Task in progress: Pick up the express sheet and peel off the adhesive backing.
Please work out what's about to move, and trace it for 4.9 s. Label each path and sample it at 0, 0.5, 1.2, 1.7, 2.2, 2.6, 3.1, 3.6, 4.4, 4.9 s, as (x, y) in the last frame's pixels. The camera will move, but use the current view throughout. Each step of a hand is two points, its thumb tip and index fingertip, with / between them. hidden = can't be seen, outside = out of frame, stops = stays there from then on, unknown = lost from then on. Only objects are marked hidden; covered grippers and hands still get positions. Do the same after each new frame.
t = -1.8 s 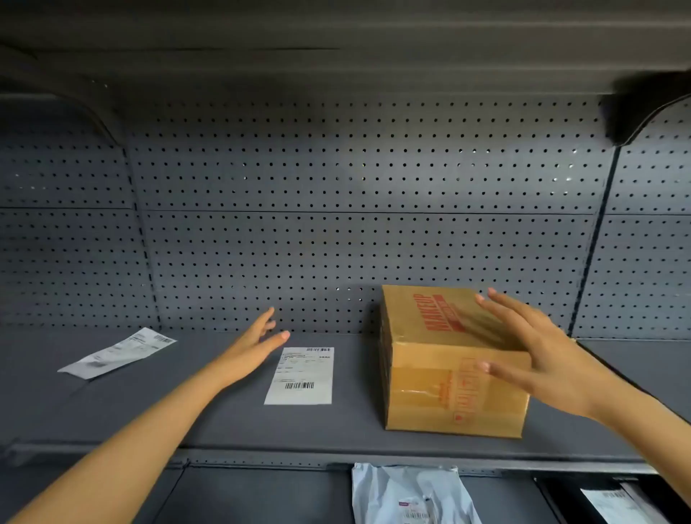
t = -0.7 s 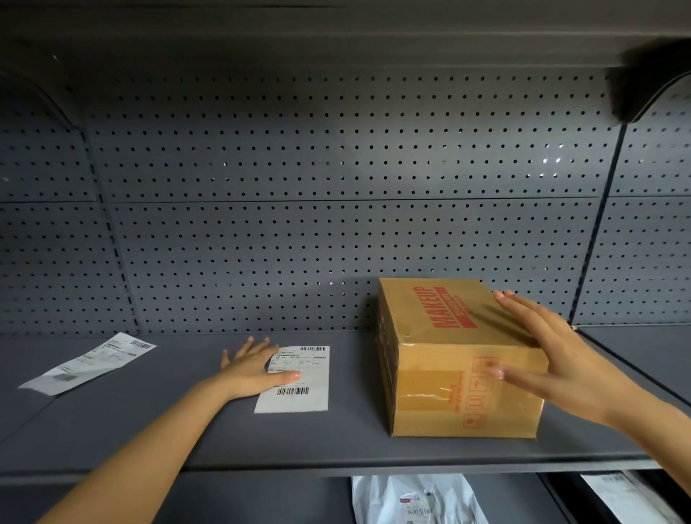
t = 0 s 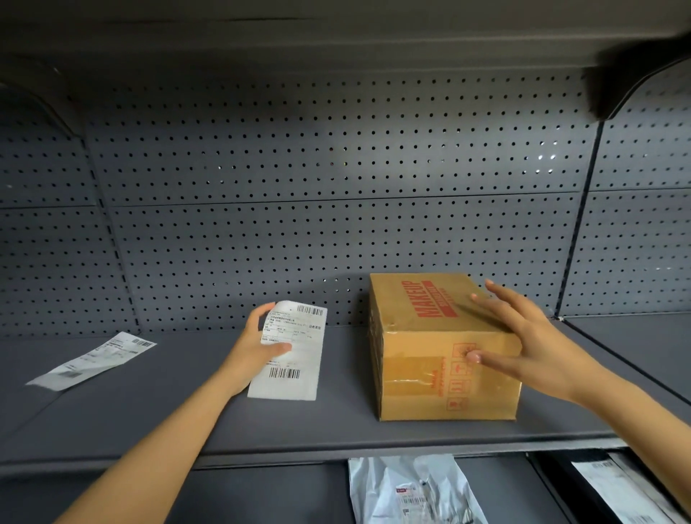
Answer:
white printed shipping label: (289, 350) (304, 322) (538, 416) (611, 498) (601, 511) (593, 486) (667, 491) (653, 465) (539, 368) (487, 329)
translucent white backing paper: hidden hidden hidden hidden hidden hidden hidden hidden outside (657, 343)
left hand: (290, 349)/(281, 308) (300, 318)/(284, 273) (507, 395)/(485, 311) (597, 478)/(524, 349) (604, 503)/(517, 360) (556, 448)/(482, 347) (625, 421)/(584, 412) (582, 402)/(588, 393) (469, 354)/(499, 359) (407, 331)/(426, 331)
right hand: (468, 359)/(462, 292) (478, 352)/(475, 287) (609, 332)/(590, 326) (669, 381)/(673, 402) (653, 394)/(666, 415) (630, 388)/(653, 408) (583, 399)/(599, 421) (570, 394)/(589, 415) (589, 350)/(606, 367) (639, 328)/(643, 334)

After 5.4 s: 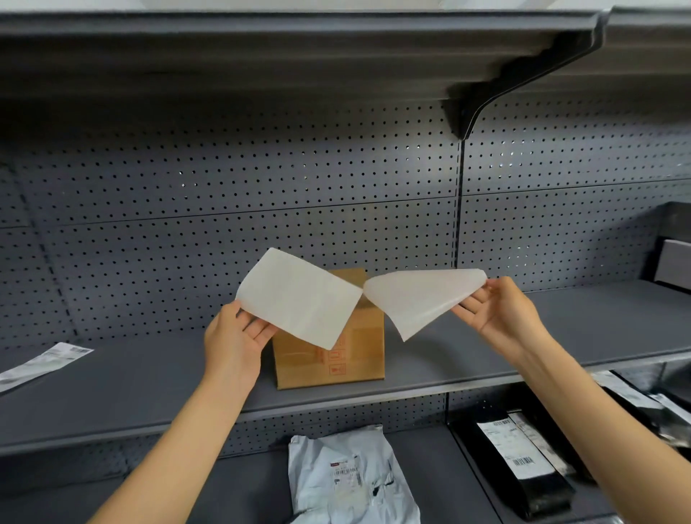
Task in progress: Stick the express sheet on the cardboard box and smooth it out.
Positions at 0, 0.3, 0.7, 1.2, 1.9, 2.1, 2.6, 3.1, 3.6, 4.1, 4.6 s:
white printed shipping label: (299, 297) (298, 291) (298, 294) (287, 294) (289, 289) (299, 286) (300, 288) (348, 297) (344, 272) (324, 254) (324, 265)
translucent white backing paper: (421, 297) (461, 287) (437, 325) (429, 337) (402, 330) stops
left hand: (241, 302)/(254, 293) (242, 295)/(255, 285) (243, 290)/(254, 283) (232, 292)/(242, 285) (241, 281)/(257, 277) (253, 278)/(268, 276) (273, 294)/(290, 287) (282, 294)/(302, 286) (307, 268)/(317, 280) (293, 248)/(296, 261) (297, 259)/(295, 268)
right hand: (479, 285)/(473, 281) (485, 286)/(487, 282) (455, 304)/(445, 302) (440, 308)/(440, 310) (388, 262)/(389, 262) (334, 292)/(334, 278) (331, 334)/(328, 323) (378, 296)/(373, 291) (364, 275)/(364, 268) (344, 247)/(340, 254) (346, 253)/(344, 262)

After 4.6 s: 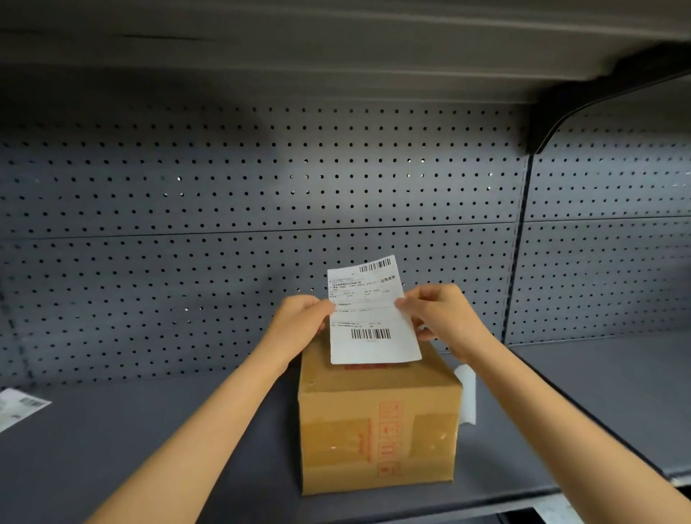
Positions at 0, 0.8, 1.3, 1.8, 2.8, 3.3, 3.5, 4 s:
white printed shipping label: (370, 313) (368, 339) (368, 342) stops
left hand: (333, 304)/(330, 316) (332, 326)/(320, 338) (332, 331)/(325, 341) (334, 334)/(325, 343) (339, 335)/(363, 344) (340, 322)/(359, 331) (335, 322)/(353, 333) (350, 322)/(364, 327)
right hand: (400, 297)/(397, 311) (387, 326)/(395, 303) (386, 328)/(395, 305) (387, 332)/(392, 309) (382, 329)/(361, 343) (372, 315)/(356, 329) (377, 319)/(364, 334) (363, 315)/(367, 329)

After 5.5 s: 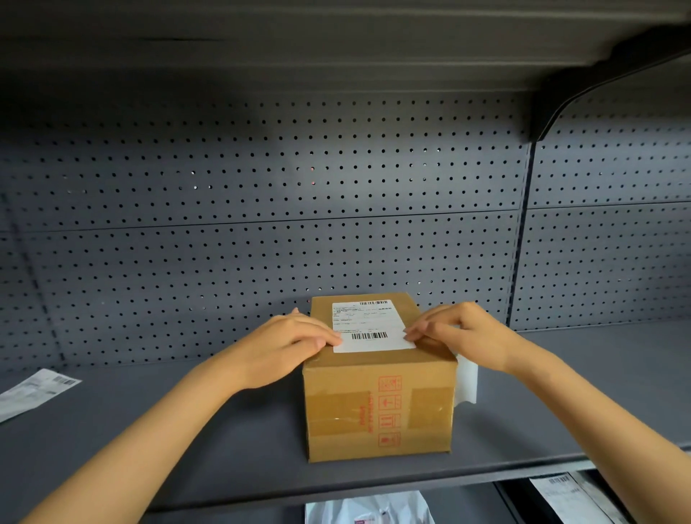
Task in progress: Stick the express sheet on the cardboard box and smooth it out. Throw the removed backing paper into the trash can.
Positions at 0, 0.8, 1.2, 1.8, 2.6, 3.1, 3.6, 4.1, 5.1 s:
translucent white backing paper: (466, 380) (466, 380) (466, 380) (466, 380) (464, 372) (543, 351) outside hidden outside
left hand: (321, 338)/(347, 341) (312, 346)/(343, 352) (347, 353)/(366, 324) (423, 305)/(434, 281) (421, 284)/(435, 261) (470, 296)/(489, 267) outside outside outside
right hand: (418, 325)/(404, 345) (428, 340)/(413, 354) (444, 334)/(426, 329) (495, 361)/(494, 349) (474, 363)/(477, 352) (553, 345)/(561, 316) outside unknown

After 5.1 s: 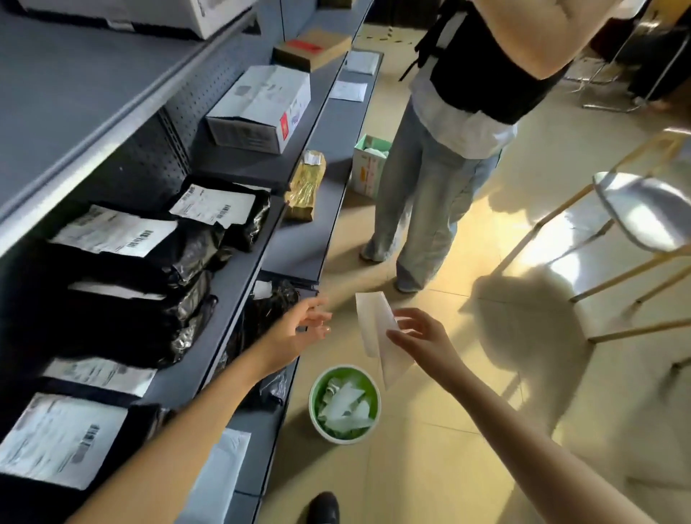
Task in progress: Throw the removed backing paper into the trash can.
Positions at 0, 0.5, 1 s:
translucent white backing paper: (381, 335) (359, 370) (351, 399)
left hand: (332, 329)/(332, 300) (319, 364)/(319, 349) (321, 391)/(320, 380)
right hand: (386, 331)/(387, 314) (359, 366)/(363, 357) (350, 399)/(354, 389)

